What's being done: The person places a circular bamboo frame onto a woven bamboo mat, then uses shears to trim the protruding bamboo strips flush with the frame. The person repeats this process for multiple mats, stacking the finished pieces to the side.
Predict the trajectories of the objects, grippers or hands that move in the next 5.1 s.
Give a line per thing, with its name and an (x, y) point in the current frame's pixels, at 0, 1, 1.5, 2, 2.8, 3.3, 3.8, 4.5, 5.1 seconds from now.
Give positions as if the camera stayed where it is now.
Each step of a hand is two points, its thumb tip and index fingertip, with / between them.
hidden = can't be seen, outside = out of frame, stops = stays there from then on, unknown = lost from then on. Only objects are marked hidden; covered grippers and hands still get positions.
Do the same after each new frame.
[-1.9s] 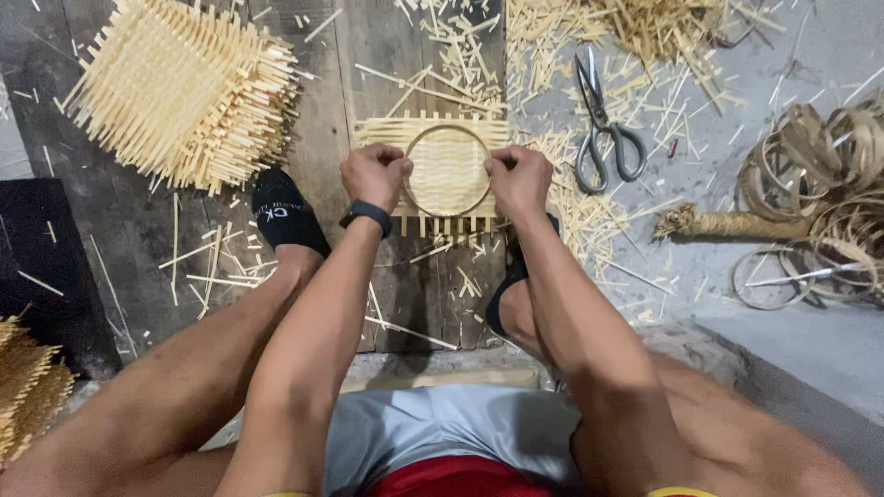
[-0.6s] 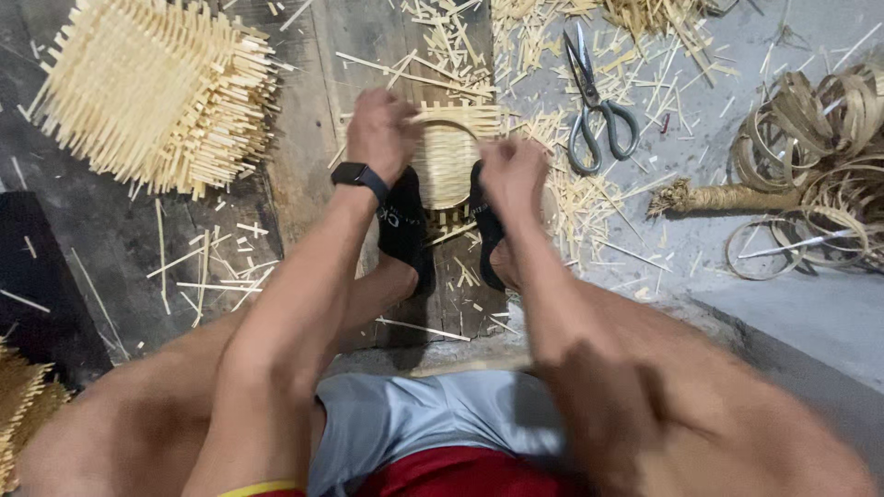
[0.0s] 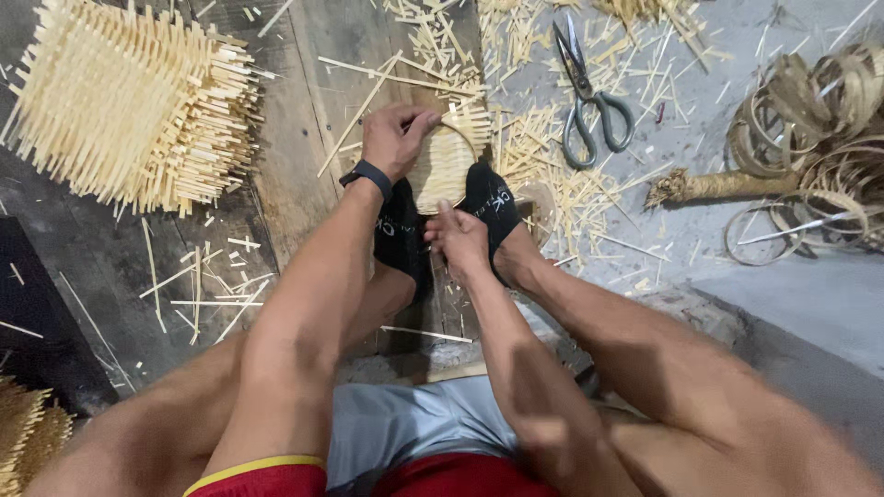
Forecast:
large metal shears: (587, 97) (587, 97) (587, 97) (583, 112) (538, 158) (521, 147) stops
woven bamboo mat: (445, 163) (446, 176) (455, 194) (439, 164) (443, 147) (447, 151) (448, 157) (451, 152) (447, 159)
circular bamboo frame: (439, 166) (443, 178) (455, 194) (430, 167) (441, 152) (449, 157) (449, 162) (447, 155) (447, 162)
round wooden mold block: hidden hidden hidden (433, 168) (444, 153) (449, 160) (450, 160) (447, 152) (453, 162)
left hand: (434, 116)/(431, 114) (444, 121)/(436, 136) (468, 198)/(466, 193) (446, 214)/(440, 180) (463, 194)/(436, 138) (468, 185)/(453, 147) (455, 181)/(442, 135) (461, 193)/(468, 150) (473, 198)/(484, 178)
right hand: (440, 203)/(433, 222) (472, 146)/(478, 156) (686, 119)/(697, 116) (577, 159)/(599, 135) (539, 189)/(562, 163) (544, 166)/(555, 149) (543, 170)/(560, 150) (546, 161)/(561, 148) (534, 170)/(560, 144)

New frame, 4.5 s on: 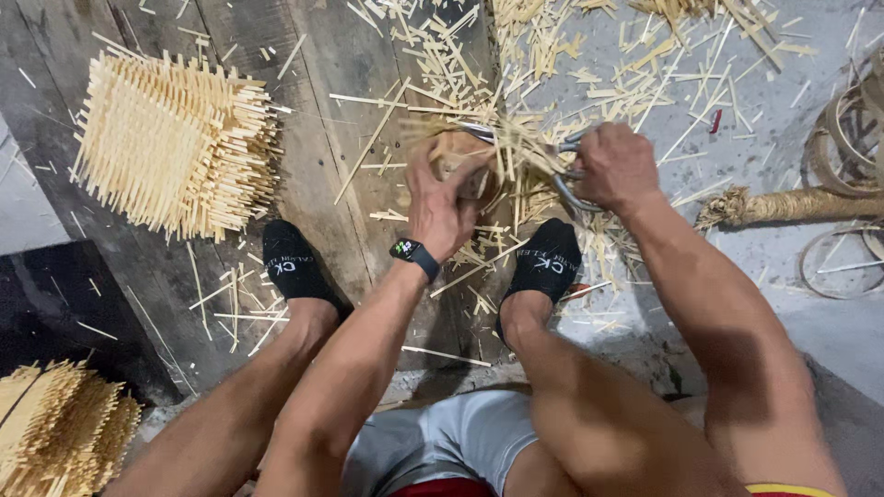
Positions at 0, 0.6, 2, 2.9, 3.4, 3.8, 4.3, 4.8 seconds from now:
large metal shears: (541, 152) (539, 149) (546, 152) (567, 159) (624, 109) stops
woven bamboo mat: (463, 163) (459, 170) (469, 180) (474, 179) (482, 186) (487, 193) (472, 190) (470, 182)
circular bamboo frame: (459, 166) (459, 173) (469, 180) (474, 179) (482, 186) (487, 193) (472, 190) (470, 182)
round wooden mold block: (459, 163) (466, 173) (472, 182) (474, 182) (480, 197) (483, 201) (471, 191) (476, 187)
left hand: (475, 205)/(480, 161) (488, 210)/(498, 190) (479, 208)/(500, 177) (460, 219)/(492, 180) (466, 146)/(466, 139) (473, 150)/(472, 142) (455, 217)/(460, 208) (446, 206)/(440, 188)
right hand: (577, 165)/(595, 150) (563, 175)/(594, 146) (568, 179)/(602, 148) (597, 170)/(607, 159) (539, 179)/(551, 155) (513, 173)/(518, 170) (507, 199)/(510, 206) (515, 187)/(515, 195)

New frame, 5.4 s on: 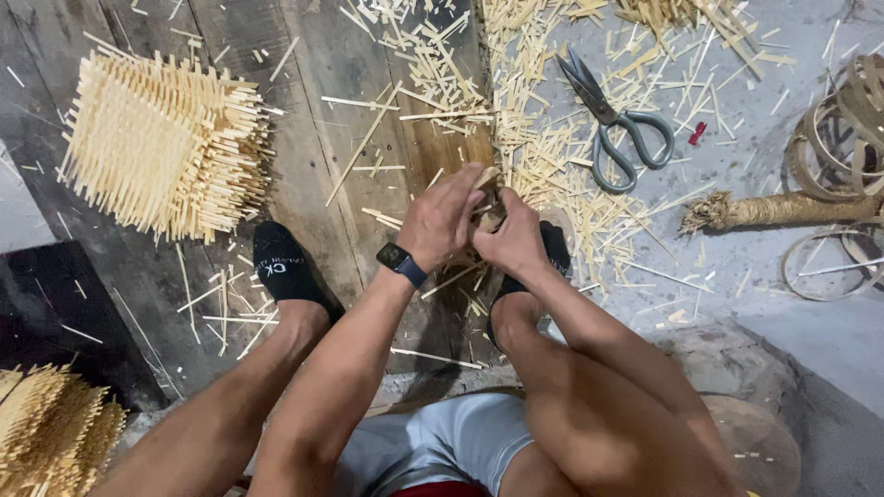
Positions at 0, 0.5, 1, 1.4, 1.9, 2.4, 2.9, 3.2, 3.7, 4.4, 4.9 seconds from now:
woven bamboo mat: (481, 186) (469, 171) (373, 87) hidden hidden hidden hidden hidden hidden hidden hidden
circular bamboo frame: (481, 186) (469, 171) (373, 87) hidden hidden hidden hidden hidden hidden hidden hidden
round wooden mold block: (488, 210) (480, 197) (520, 199) (484, 189) (452, 177) (453, 175) hidden hidden hidden hidden hidden
woven bamboo mat: hidden hidden (147, 139) (147, 139) (134, 123) (90, 114) (436, 181) (433, 182) (430, 184) (424, 189) (417, 200)
left hand: (477, 196)/(479, 164) (456, 166)/(463, 152) (336, 84)/(350, 95) (450, 162)/(454, 165) (184, 138)/(109, 162) (156, 158)/(146, 170) (405, 222)/(383, 212) (403, 198)/(392, 177) (401, 201)/(386, 185) (433, 243)/(430, 242) (410, 251)/(411, 248)
right hand: (472, 217)/(486, 207) (468, 208)/(479, 198) (533, 207)/(529, 197) (516, 187)/(493, 176) (486, 183)/(483, 190) (492, 187)/(489, 205) (490, 186)/(494, 174) (484, 183)/(492, 166) (485, 193)/(494, 173) (473, 199)/(480, 182) (455, 205)/(468, 182)

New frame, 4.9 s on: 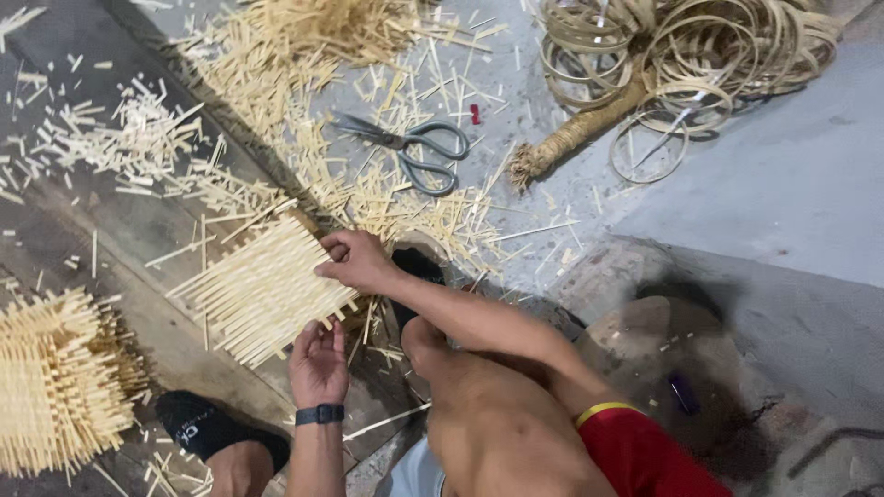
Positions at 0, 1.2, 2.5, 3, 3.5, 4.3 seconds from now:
circular bamboo frame: hidden (618, 173) (566, 204) (432, 292) (357, 373) (245, 298)
darker circular bamboo frame: hidden (620, 176) (505, 217) stops
circular bamboo frame: hidden (620, 176) (562, 188) stops
left hand: (310, 329)/(310, 326) (354, 382)/(347, 370) (422, 328)/(415, 312) (395, 283)/(399, 254) (209, 281)/(298, 323) (134, 292)/(173, 301)
right hand: (316, 269)/(322, 244) (561, 183)/(593, 167) (559, 221)/(557, 220) (481, 257)/(464, 276) (295, 364)/(263, 345) (259, 211)/(264, 243)

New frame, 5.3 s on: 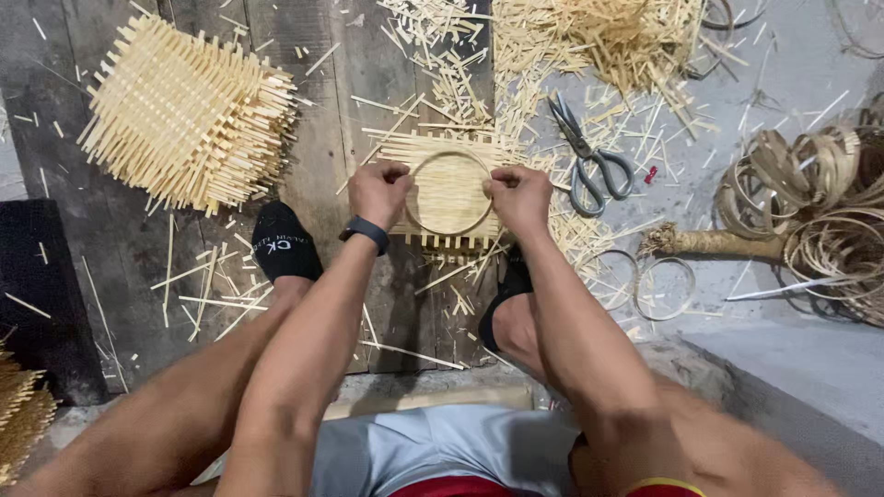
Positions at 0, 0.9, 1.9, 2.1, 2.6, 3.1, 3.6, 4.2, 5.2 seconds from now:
large metal shears: (586, 152) (586, 152) (586, 152) (586, 152) (586, 152) (586, 152) (569, 168) (554, 220) (516, 197)
round wooden mold block: hidden hidden hidden hidden hidden (460, 197) (443, 211) (451, 194) (461, 191)
woven bamboo mat: (445, 191) (445, 191) (445, 191) (460, 193) (459, 194) (483, 180) (485, 205) (481, 178) (482, 168)
circular bamboo frame: (449, 192) (444, 192) (451, 200) (454, 204) (451, 207) (465, 180) (447, 205) (448, 193) (458, 189)
left hand: (408, 176)/(404, 169) (406, 182)/(399, 176) (462, 162)/(458, 152) (461, 158)/(458, 153) (468, 153)/(452, 166) (468, 184)/(461, 145) (439, 244)/(433, 205) (460, 222)/(473, 177) (469, 217)/(451, 166)
right hand: (487, 180)/(493, 175) (483, 185)/(488, 182) (454, 237)/(457, 240) (442, 236)/(438, 255) (483, 177)/(485, 192) (624, 139)/(625, 154) (574, 210)/(593, 193) (541, 238)/(564, 236) (541, 210)/(557, 199)

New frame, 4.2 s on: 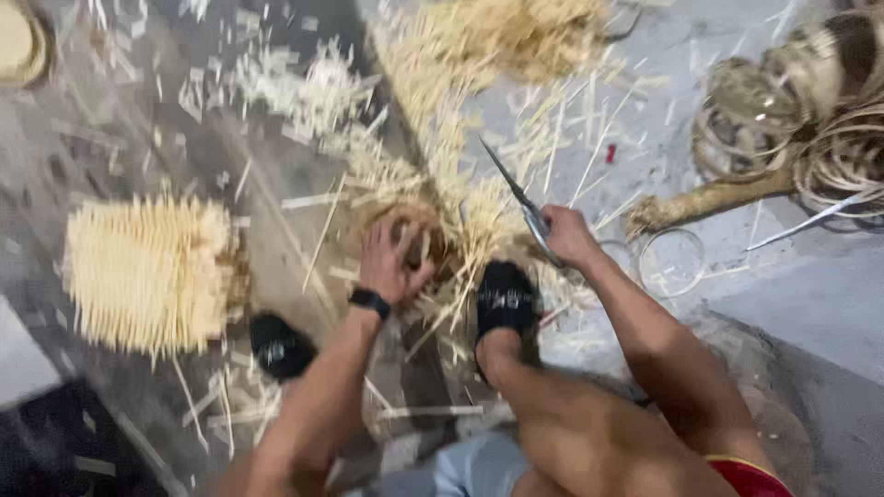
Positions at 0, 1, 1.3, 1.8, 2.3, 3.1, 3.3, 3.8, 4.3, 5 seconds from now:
large metal shears: (532, 214) (484, 205) (475, 203) (476, 202) (475, 200) (471, 198) (464, 201) (463, 204) (465, 204) (528, 166)
round wooden mold block: (407, 237) (412, 234) (414, 237) (408, 240) (404, 237) (412, 236) (418, 236) (413, 237) (412, 238) (430, 254)
woven bamboo mat: (407, 232) (397, 229) (401, 234) (397, 238) (393, 235) (400, 234) (405, 235) (402, 236) (402, 238) (424, 245)
circular bamboo frame: (405, 237) (408, 233) (411, 236) (408, 237) (404, 235) (410, 234) (415, 235) (411, 237) (411, 239) (429, 246)
left hand: (428, 259)/(421, 214) (431, 255)/(392, 215) (421, 258)/(398, 216) (407, 269)/(412, 225) (427, 262)/(395, 222) (418, 258)/(387, 221) (417, 259)/(400, 222) (431, 260)/(420, 224) (425, 266)/(426, 232) (416, 212)/(414, 205)
right hand: (516, 244)/(542, 231) (507, 215)/(521, 198) (501, 210)/(515, 194) (496, 213)/(511, 188) (496, 209)/(518, 189) (497, 216)/(517, 185) (482, 223)/(507, 185) (488, 220)/(502, 187) (491, 221)/(503, 191) (451, 233)/(451, 223)

